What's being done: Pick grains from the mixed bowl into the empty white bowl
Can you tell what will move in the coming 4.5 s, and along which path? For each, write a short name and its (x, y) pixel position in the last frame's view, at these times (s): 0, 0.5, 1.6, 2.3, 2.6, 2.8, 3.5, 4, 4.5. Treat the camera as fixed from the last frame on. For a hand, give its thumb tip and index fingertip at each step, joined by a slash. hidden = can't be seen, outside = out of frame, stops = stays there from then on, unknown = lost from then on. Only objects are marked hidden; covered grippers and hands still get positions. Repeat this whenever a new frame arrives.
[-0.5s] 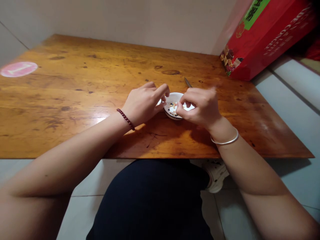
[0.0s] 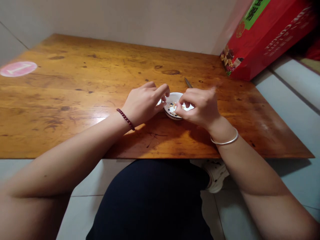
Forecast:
left hand: (164, 102)/(167, 97) (164, 102)/(166, 97) (170, 87)/(163, 82) (173, 93)/(161, 83) (174, 95)/(163, 85) (175, 94)/(164, 87) (163, 109)/(178, 101) (145, 96)/(149, 93) (146, 101)/(148, 102)
right hand: (180, 103)/(181, 108) (180, 103)/(182, 108) (189, 93)/(187, 101) (187, 94)/(189, 103) (185, 95)/(186, 103) (183, 96)/(183, 102) (179, 104)/(180, 107) (181, 104)/(183, 108) (176, 99)/(175, 103)

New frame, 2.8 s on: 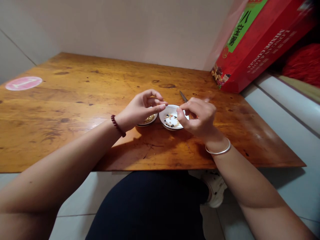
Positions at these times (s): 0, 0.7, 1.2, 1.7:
left hand: (170, 109)/(160, 101) (160, 121)/(174, 114) (143, 109)/(147, 106) (144, 113)/(146, 114)
right hand: (177, 109)/(178, 115) (174, 116)/(176, 119) (177, 116)/(178, 120) (172, 111)/(172, 115)

